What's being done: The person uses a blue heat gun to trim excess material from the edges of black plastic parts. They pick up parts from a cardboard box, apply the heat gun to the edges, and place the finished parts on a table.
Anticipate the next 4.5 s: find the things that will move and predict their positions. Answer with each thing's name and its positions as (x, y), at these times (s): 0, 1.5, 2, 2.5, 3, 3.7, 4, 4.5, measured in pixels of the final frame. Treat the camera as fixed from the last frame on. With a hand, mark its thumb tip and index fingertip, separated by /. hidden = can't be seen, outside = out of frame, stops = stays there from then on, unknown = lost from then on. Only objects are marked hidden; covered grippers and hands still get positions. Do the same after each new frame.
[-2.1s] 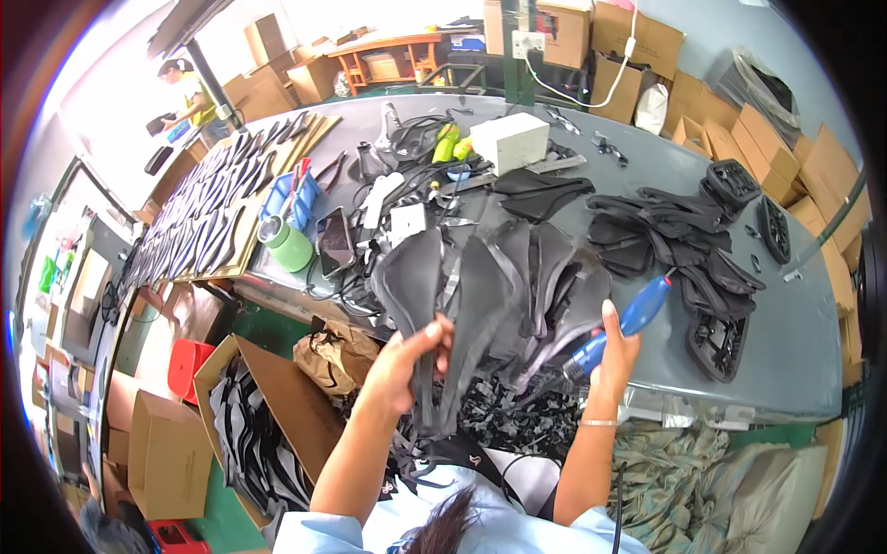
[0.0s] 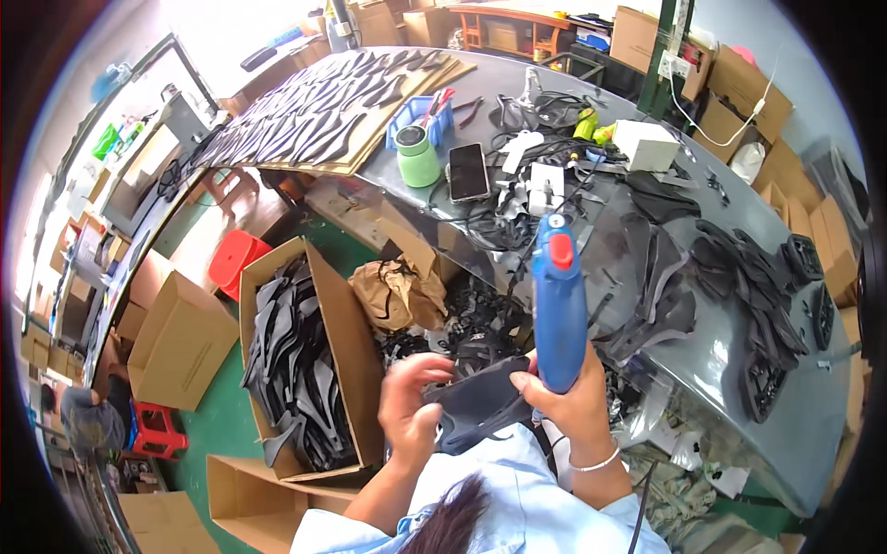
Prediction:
black bicycle saddle cover: (478, 402) (328, 419) (301, 397) (312, 392) (312, 412) (310, 329) (347, 354) (374, 383)
blue handheld trimming tool: (559, 305) (465, 410) (480, 407) (479, 409) (472, 415) (467, 423) stops
left hand: (419, 411)/(427, 369) (346, 401)/(368, 347) (347, 377)/(373, 345) (369, 378)/(370, 348) (370, 382)/(361, 349) (392, 390)/(405, 358) (426, 380)/(428, 351) (444, 396)/(446, 372)
right hand: (513, 378)/(541, 345) (481, 458)/(508, 439) (494, 450)/(524, 435) (498, 452)/(524, 436) (482, 463)/(514, 441) (490, 461)/(517, 442) (477, 473)/(506, 452) (476, 482)/(500, 452)

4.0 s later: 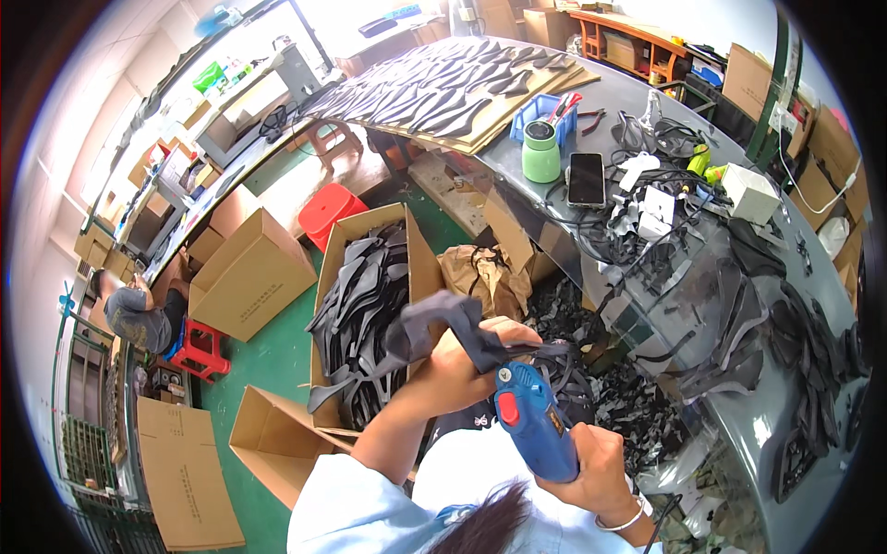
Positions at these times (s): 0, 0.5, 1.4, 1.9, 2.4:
black bicycle saddle cover: (450, 321) (460, 358) (412, 371) (403, 393) (389, 349)
blue handheld trimming tool: (535, 421) (540, 420) (547, 400) (546, 405) (557, 409)
left hand: (520, 366)/(530, 338) (524, 387)/(532, 364) (447, 345)/(445, 306) (474, 363)/(475, 322) (472, 372)/(493, 342)
right hand: (535, 469)/(570, 455) (534, 476)/(567, 452) (536, 454)/(580, 440) (549, 454)/(580, 439) (563, 454)/(591, 441)

